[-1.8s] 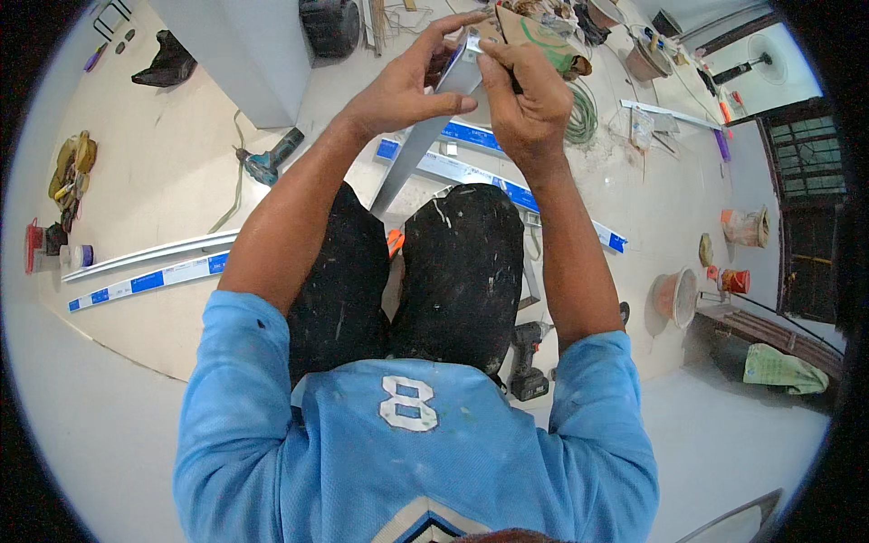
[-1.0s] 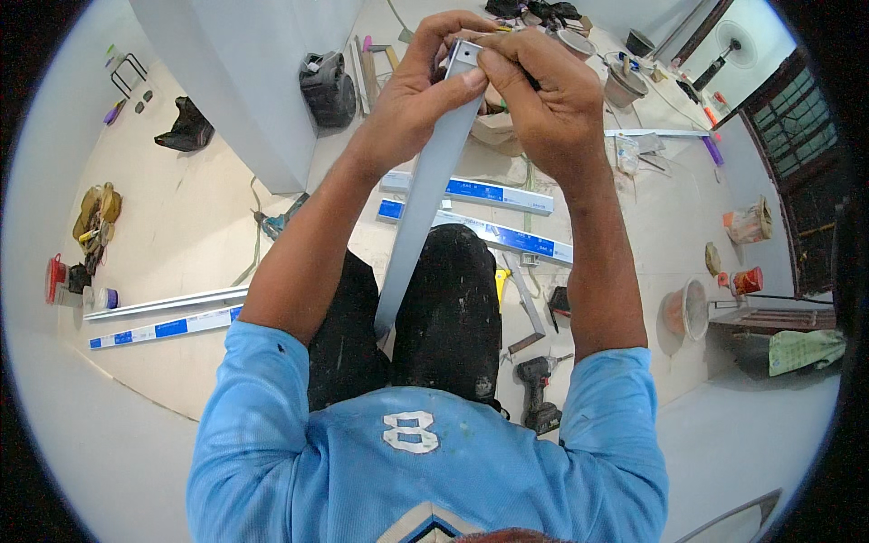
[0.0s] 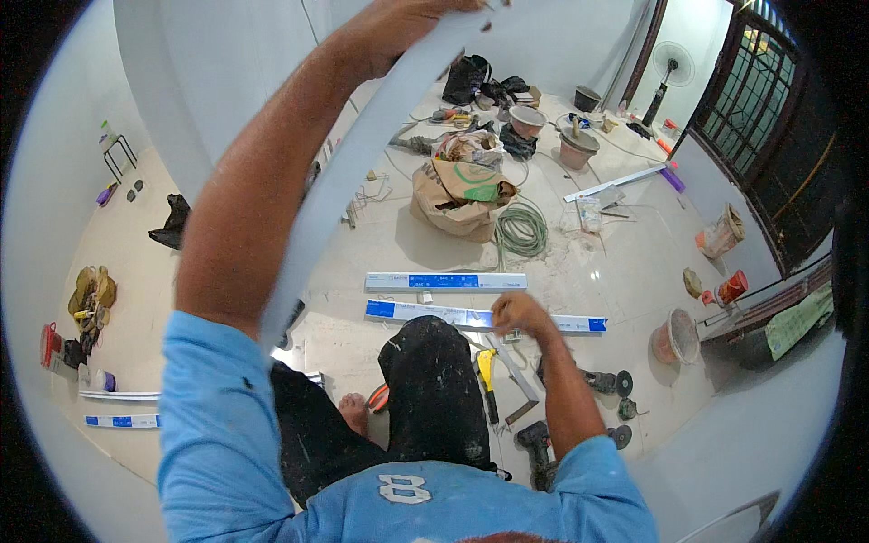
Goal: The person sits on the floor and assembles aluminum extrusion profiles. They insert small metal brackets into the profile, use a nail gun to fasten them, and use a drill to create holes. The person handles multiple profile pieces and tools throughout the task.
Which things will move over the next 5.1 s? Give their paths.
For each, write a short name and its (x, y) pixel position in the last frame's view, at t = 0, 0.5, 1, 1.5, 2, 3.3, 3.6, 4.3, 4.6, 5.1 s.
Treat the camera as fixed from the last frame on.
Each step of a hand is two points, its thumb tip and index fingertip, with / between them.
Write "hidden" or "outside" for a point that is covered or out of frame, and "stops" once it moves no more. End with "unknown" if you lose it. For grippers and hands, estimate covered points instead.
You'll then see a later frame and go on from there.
white aluminum profile with blue film: (350, 166) (343, 381) (357, 391) (360, 397) (361, 402) hidden hidden (251, 369) (240, 364) (236, 405)
thin silver rivet: hidden (471, 309) (463, 338) (442, 325) (436, 325) hidden hidden hidden hidden hidden
left hand: (475, 14)/(493, 18) (427, 321)/(435, 318) (426, 335)/(435, 325) (427, 335)/(436, 320) (432, 331)/(441, 313) unknown
right hand: (498, 327)/(492, 318) (472, 315)/(472, 305) (462, 331)/(464, 316) (447, 330)/(458, 296) (447, 322)/(453, 277) unknown

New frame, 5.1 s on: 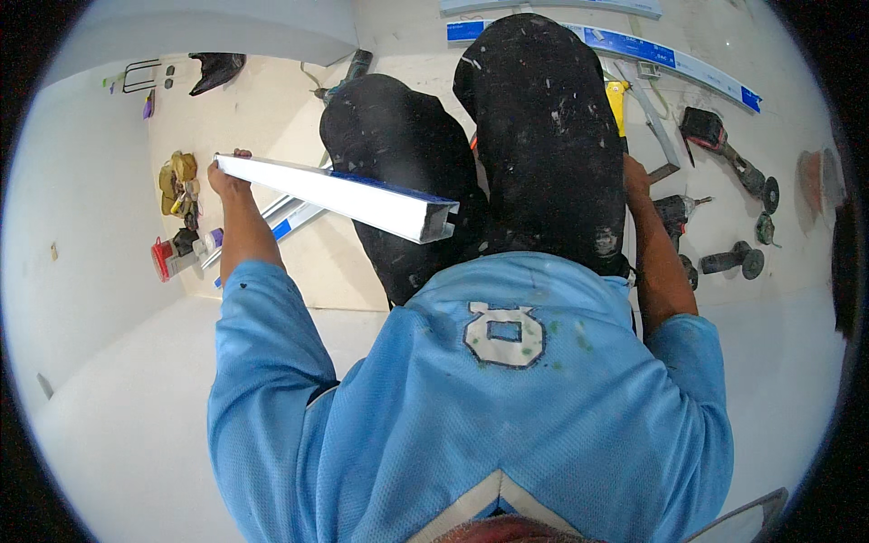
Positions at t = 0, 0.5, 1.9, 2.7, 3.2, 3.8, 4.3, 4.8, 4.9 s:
white aluminum profile with blue film: (326, 190) (196, 218) (381, 206) (380, 207) (371, 211) (373, 204) (371, 195) stops
small metal bracket: hidden hidden (470, 83) (471, 48) (470, 38) (459, 54) (457, 47) (458, 63) (460, 64)
left hand: (213, 159)/(220, 154) (93, 138)/(108, 116) (455, 141)/(432, 7) (459, 138)/(435, 32) (457, 136)/(427, 23) (450, 125)/(454, 43) (454, 120)/(453, 37) (460, 126)/(463, 57) (464, 124)/(467, 55)
right hand: (612, 166)/(616, 164) (594, 162)/(596, 163) (508, 144)/(502, 107) (511, 107)/(516, 65) (510, 77)/(514, 51) (499, 96)/(501, 61) (497, 90)/(498, 58) stops

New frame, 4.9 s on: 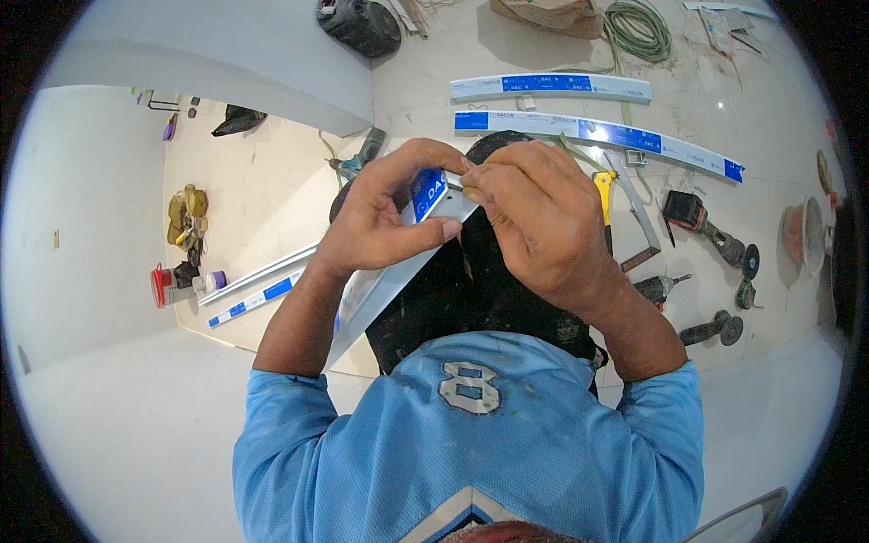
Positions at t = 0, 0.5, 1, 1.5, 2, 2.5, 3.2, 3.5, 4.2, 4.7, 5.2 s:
white aluminum profile with blue film: (376, 282) (386, 275) (390, 263) (388, 258) (383, 259) (379, 256) (345, 245) (362, 241) (373, 238) (372, 238) (385, 252)
small metal bracket: (455, 181) (468, 174) (468, 166) (467, 162) (462, 165) hidden hidden hidden hidden hidden hidden
left hand: (454, 231)/(463, 171) (462, 223)/(469, 164) (459, 215)/(474, 159) (459, 207)/(472, 158) (457, 206)/(470, 160) (420, 186)/(430, 148) (359, 158)/(370, 125) (382, 157)/(389, 125) (391, 160)/(400, 122) (393, 161)/(401, 121) (414, 168)/(417, 125)
right hand: (486, 202)/(485, 182) (493, 200)/(495, 181) (490, 183)/(495, 172) (492, 184)/(491, 172) (490, 192)/(484, 176) (635, 153)/(640, 138) (610, 281)/(615, 282) (610, 278)/(616, 279) (623, 274)/(619, 270) (599, 281)/(602, 278) (604, 245)/(602, 239)

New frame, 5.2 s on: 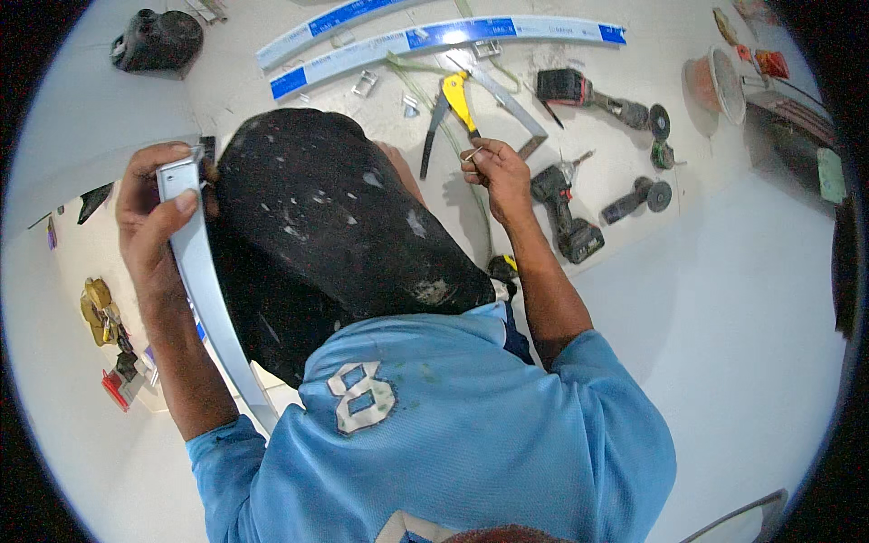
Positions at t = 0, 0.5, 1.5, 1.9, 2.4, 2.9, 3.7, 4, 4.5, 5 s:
white aluminum profile with blue film: (206, 301) (206, 299) (197, 294) (200, 290) (200, 291) (220, 305) (231, 297) (235, 296) (240, 302) (227, 297)
thin silver rivet: hidden hidden hidden hidden (502, 184) (461, 177) (223, 161) (217, 160) (234, 146) (249, 136)
left hand: (187, 199)/(181, 145) (191, 199)/(185, 145) (172, 199)/(168, 143) (174, 199)/(170, 142) (177, 197)/(172, 142) (224, 196)/(204, 151) (251, 174)/(234, 125) (250, 172)/(240, 127) (261, 165)/(243, 128) (242, 172)/(228, 127)
right hand: (476, 153)/(472, 147) (485, 154)/(478, 151) (504, 193)/(500, 198) (494, 189)/(500, 186) (505, 182)/(502, 182) (497, 146)/(487, 139) (240, 157)/(221, 133) (244, 152)/(213, 142) (261, 158)/(229, 150) (308, 105)/(306, 35)

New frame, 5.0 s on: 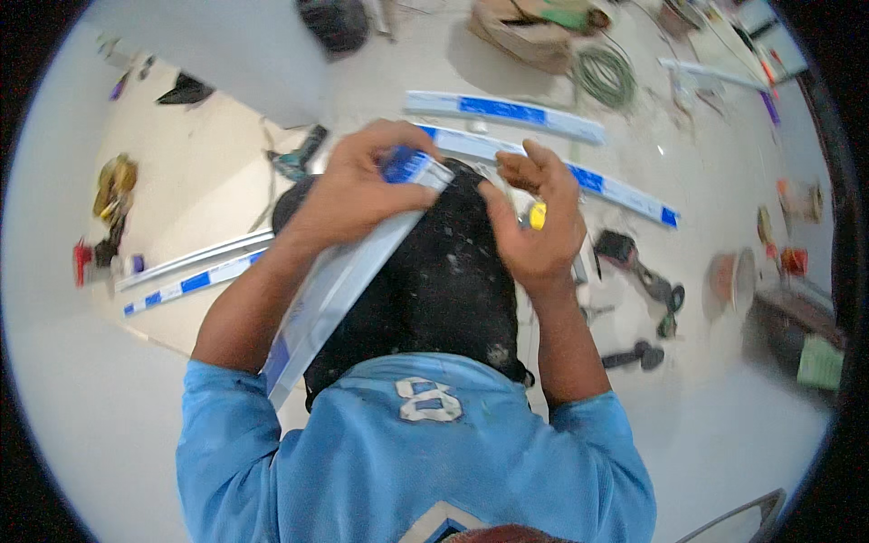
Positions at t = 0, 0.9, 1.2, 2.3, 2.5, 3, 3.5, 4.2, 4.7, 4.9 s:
yellow hand rivet gun: (538, 217) (537, 228) (585, 225) (551, 214) (550, 208) (558, 208) stops
thin silver rivet: (440, 176) (383, 160) (386, 158) (446, 136) (447, 133) (448, 131) (446, 134) (444, 139) (456, 139) (459, 136)
left hand: (419, 197)/(426, 158) (387, 186)/(391, 144) (391, 189)/(397, 142) (416, 165)/(418, 116) (416, 160)/(417, 113) (416, 157)/(421, 108) (422, 157)/(418, 105) (437, 152)/(426, 118) stops
right hand: (489, 185)/(523, 143) (521, 239)/(532, 242) (585, 236)/(597, 236) (553, 285)/(566, 221) (553, 281)/(566, 222) (554, 281)/(569, 228) stops

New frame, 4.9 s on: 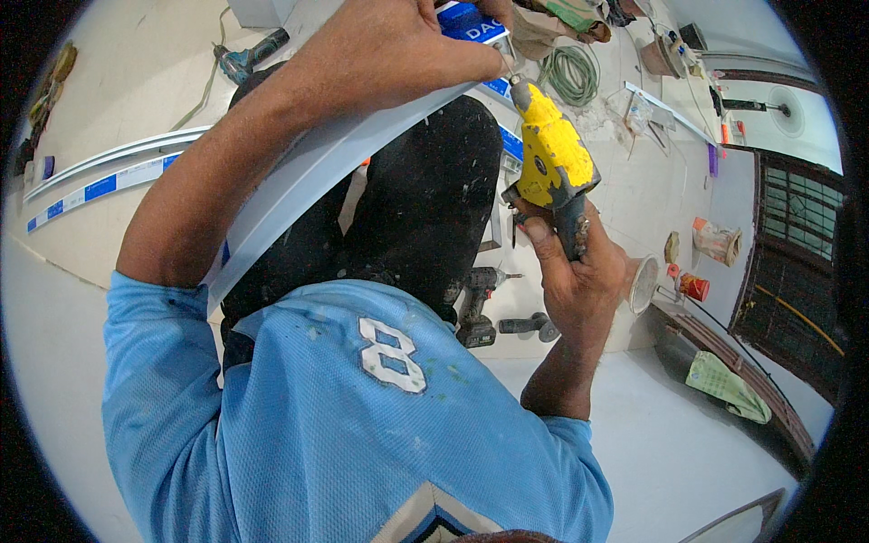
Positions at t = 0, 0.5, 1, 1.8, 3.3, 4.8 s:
white aluminum profile with blue film: (329, 160) (337, 168) (325, 146) (302, 140) (294, 150) (280, 167)
yellow hand rivet gun: (555, 160) (546, 156) (529, 128) (509, 102) (509, 112) (490, 104)
left hand: (493, 70)/(483, 46) (496, 90)/(498, 52) (456, 68)/(477, 28) (437, 47)/(454, 10) (428, 59)/(461, 14) (399, 52)/(436, 13)
right hand: (525, 226)/(554, 180) (516, 225)/(544, 180) (500, 203)/(528, 172) (446, 148)/(511, 133) (438, 147)/(491, 147) (424, 154)/(475, 145)

